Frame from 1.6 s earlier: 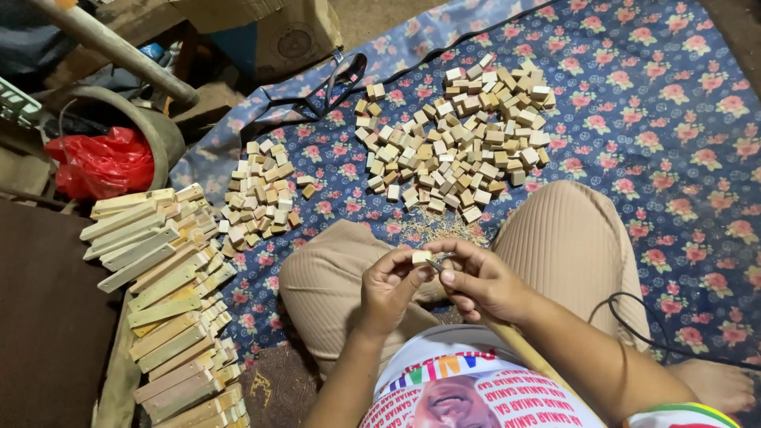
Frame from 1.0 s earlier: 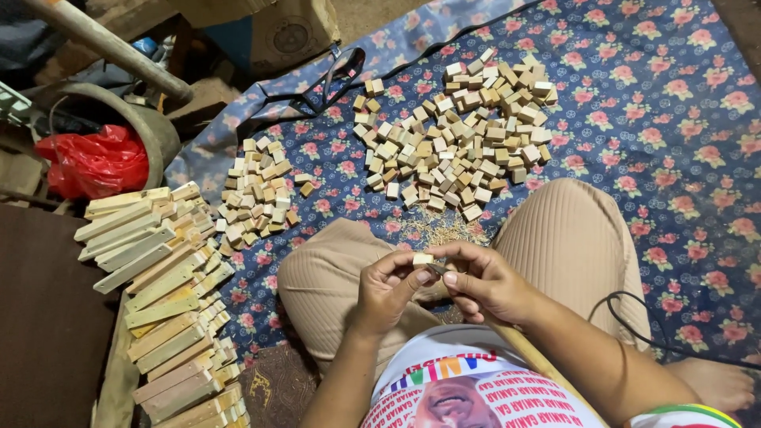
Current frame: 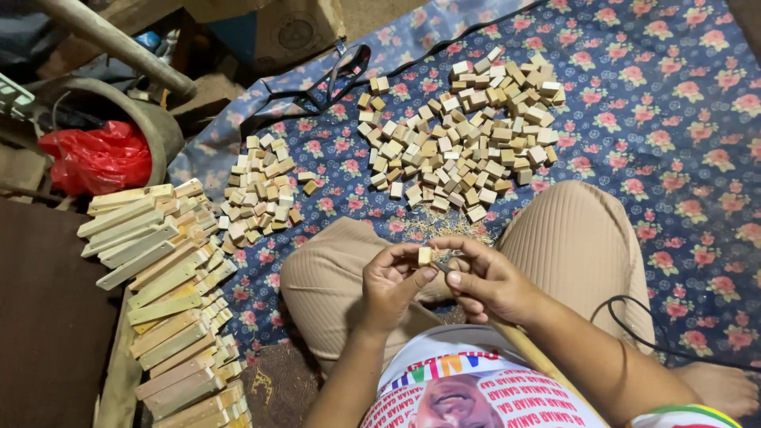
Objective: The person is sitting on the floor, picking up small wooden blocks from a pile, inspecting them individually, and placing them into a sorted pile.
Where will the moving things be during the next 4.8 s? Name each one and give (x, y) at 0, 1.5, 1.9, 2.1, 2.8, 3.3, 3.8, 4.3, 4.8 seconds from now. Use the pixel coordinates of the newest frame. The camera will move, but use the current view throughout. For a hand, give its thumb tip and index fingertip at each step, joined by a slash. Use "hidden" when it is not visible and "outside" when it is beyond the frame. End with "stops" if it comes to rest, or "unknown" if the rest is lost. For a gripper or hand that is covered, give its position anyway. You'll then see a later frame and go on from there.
carving knife with long wooden handle: (514, 338) (519, 331) (514, 334) (513, 337) (521, 324) (517, 327) (509, 339) (512, 329) (519, 322)
left hand: (436, 270)/(422, 247) (438, 275)/(430, 254) (424, 262)/(425, 245) (426, 263)/(420, 251) (438, 273)/(433, 255) (424, 259)/(411, 249) (434, 264)/(421, 260) stops
right hand: (451, 275)/(436, 241) (459, 258)/(443, 241) (454, 266)/(440, 236) (446, 272)/(430, 243) (463, 250)/(450, 234) (456, 262)/(445, 236) (439, 273)/(430, 244) (451, 265)/(436, 247) (465, 252)/(448, 227)

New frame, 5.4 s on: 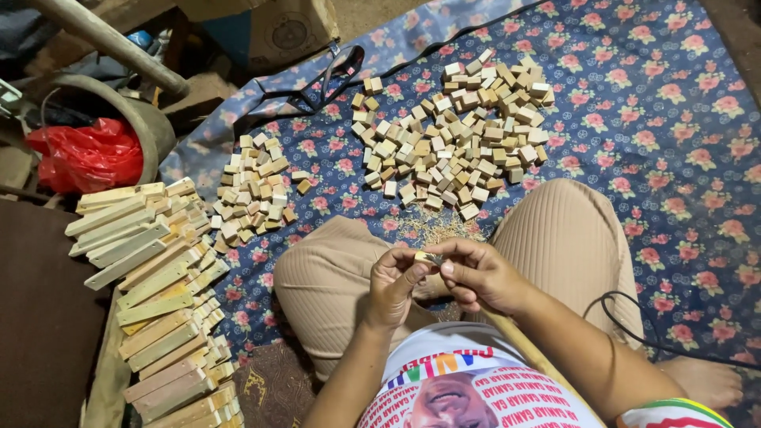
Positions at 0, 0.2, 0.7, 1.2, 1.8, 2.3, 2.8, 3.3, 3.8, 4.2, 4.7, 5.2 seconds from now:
carving knife with long wooden handle: (509, 329) (508, 325) (506, 333) (507, 324) (507, 329) (508, 329) (508, 328) (508, 310) (428, 274) (371, 251) (361, 245) (506, 240)
small wooden block: (423, 257) (428, 253) (423, 250) (427, 259) (420, 250) (420, 253) (421, 255) (411, 252) (330, 214) hidden hidden hidden
left hand: (426, 267)/(419, 257) (425, 261)/(418, 247) (429, 264)/(420, 247) (435, 272)/(426, 255) (428, 262)/(421, 247) (428, 265)/(423, 254) (432, 265)/(425, 251) (420, 265)/(416, 252) (336, 220)/(330, 214) (296, 210)/(292, 208) (279, 208)/(274, 204) (342, 165)/(336, 154)
right hand: (447, 266)/(432, 249) (452, 261)/(438, 246) (442, 272)/(430, 238) (449, 260)/(435, 244) (444, 266)/(429, 241) (445, 267)/(431, 247) (446, 264)/(434, 244) (451, 238)/(439, 221) (346, 209)/(345, 205) (312, 193)/(316, 185) (294, 190)/(294, 178) (463, 169)/(457, 165)

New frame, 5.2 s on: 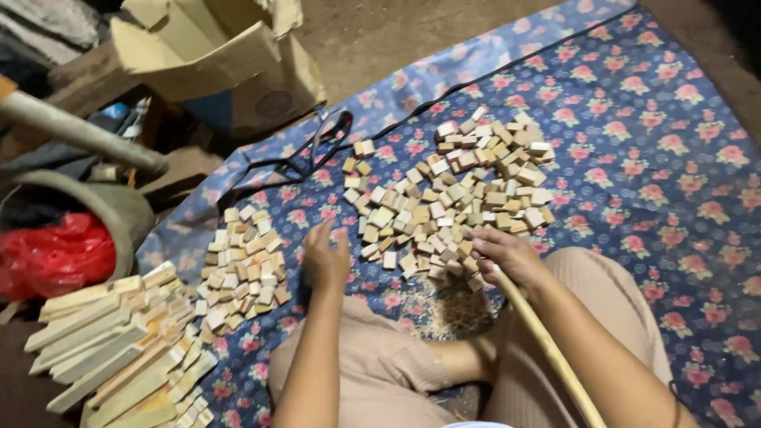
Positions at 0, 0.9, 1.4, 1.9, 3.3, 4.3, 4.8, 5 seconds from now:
carving knife with long wooden handle: (531, 322) (570, 303) (533, 390) outside outside outside outside outside
small wooden block: hidden hidden (420, 288) (422, 363) (424, 373) stops
left hand: (342, 234)/(334, 223) (454, 165)/(445, 159) (425, 308)/(412, 297) (435, 381)/(418, 374) (431, 389)/(416, 388) (431, 390)/(413, 365) stops
right hand: (476, 242)/(468, 234) (537, 200)/(528, 189) (461, 310)/(446, 282) (445, 396)/(431, 351) (447, 394)/(427, 354) (456, 423)/(430, 374) (455, 421)/(432, 385) (455, 410)/(433, 378)

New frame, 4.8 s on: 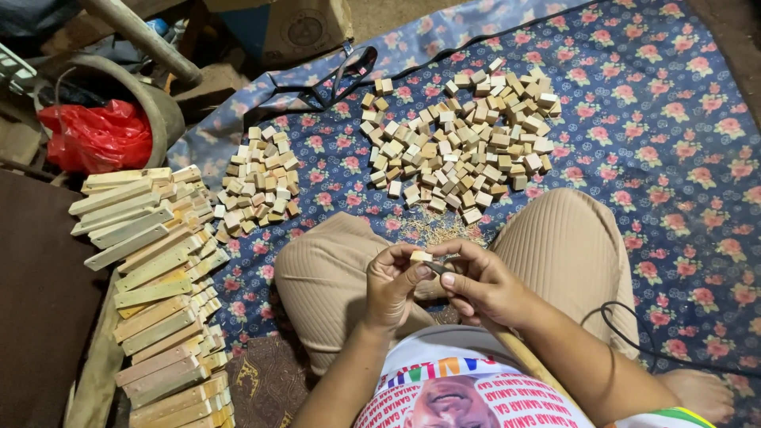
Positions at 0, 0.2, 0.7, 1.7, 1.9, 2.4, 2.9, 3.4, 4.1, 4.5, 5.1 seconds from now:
carving knife with long wooden handle: (509, 340) (509, 339) (526, 322) (508, 330) (509, 331) (507, 335) (522, 329) (506, 336) (511, 328) (514, 323) (508, 330)
left hand: (428, 267)/(418, 253) (427, 267)/(417, 252) (437, 280)/(423, 256) (427, 259)/(416, 241) (424, 256)/(418, 240) (426, 260)/(425, 245) (430, 266)/(429, 249) (428, 263)/(425, 244) (431, 265)/(427, 246) (418, 254)/(433, 240) (425, 256)/(423, 243)
right hand: (447, 280)/(431, 252) (448, 275)/(433, 250) (476, 245)/(462, 223) (451, 265)/(435, 241) (450, 265)/(439, 232) (445, 273)/(431, 244) (464, 255)/(449, 235) (444, 271)/(430, 242) (452, 259)/(438, 240) (460, 249)/(448, 228) (447, 263)/(433, 238)

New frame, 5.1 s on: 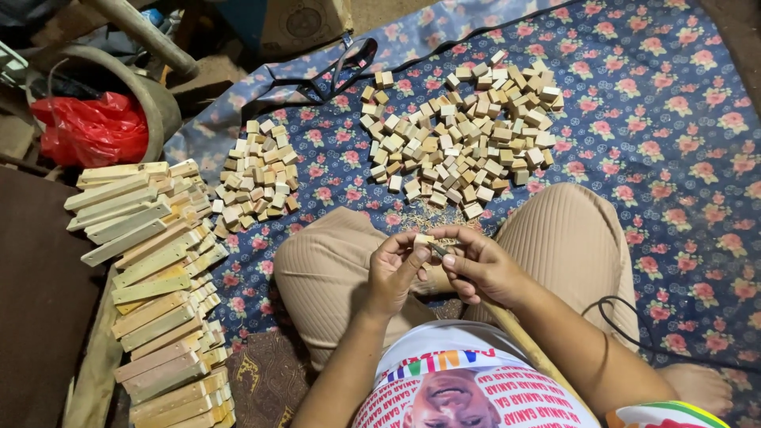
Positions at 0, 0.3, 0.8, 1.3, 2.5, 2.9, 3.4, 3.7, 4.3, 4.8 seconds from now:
carving knife with long wooden handle: (510, 325) (511, 325) (516, 323) (524, 314) (511, 326) (528, 315) (508, 329) (508, 329) (515, 322) (509, 330)
small wooden block: (423, 241) (426, 240) (431, 245) (437, 252) (426, 241) (432, 245) (426, 247) (425, 251) (425, 253) (426, 242)
left hand: (426, 250)/(423, 237) (429, 248)/(426, 237) (435, 251)/(432, 243) (433, 252)/(437, 243) (432, 252)/(431, 240) (442, 253)/(437, 246) (428, 260)/(420, 243) (427, 264)/(419, 248) (420, 256)/(419, 240) (428, 256)/(422, 238)
right hand: (448, 258)/(434, 232) (449, 259)/(434, 232) (456, 254)/(441, 231) (472, 236)/(461, 214) (451, 259)/(436, 237) (475, 238)/(459, 217) (449, 264)/(433, 236) (448, 265)/(433, 242) (461, 252)/(448, 234) (446, 267)/(433, 232)

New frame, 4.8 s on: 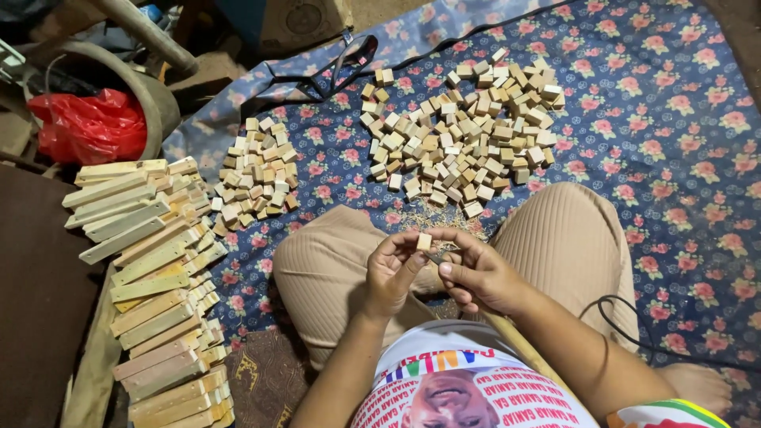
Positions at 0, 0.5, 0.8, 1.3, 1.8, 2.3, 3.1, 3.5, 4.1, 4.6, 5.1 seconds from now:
carving knife with long wooden handle: (507, 329) (508, 326) (508, 321) (512, 318) (505, 327) (507, 323) (509, 323) (508, 331) (514, 311) (430, 265) (336, 232)
small wooden block: (423, 241) (425, 243) (422, 243) (426, 244) (417, 245) (419, 245) (422, 246) (425, 248) (428, 259) (337, 208) hidden
left hand: (426, 255)/(420, 237) (425, 257)/(421, 240) (424, 256)/(420, 240) (414, 252)/(423, 235) (427, 256)/(420, 242) (428, 256)/(422, 247) (429, 260)/(421, 243) (427, 262)/(421, 241) (425, 273)/(423, 254) (344, 219)/(332, 205) (260, 178)/(238, 159)
right hand: (444, 267)/(431, 231) (447, 262)/(433, 235) (451, 255)/(434, 235) (458, 242)/(442, 215) (445, 261)/(429, 235) (450, 258)/(434, 239) (452, 253)/(438, 237) (447, 264)/(432, 233) (458, 236)/(445, 221) (357, 195)/(354, 189) (289, 166)/(293, 158)

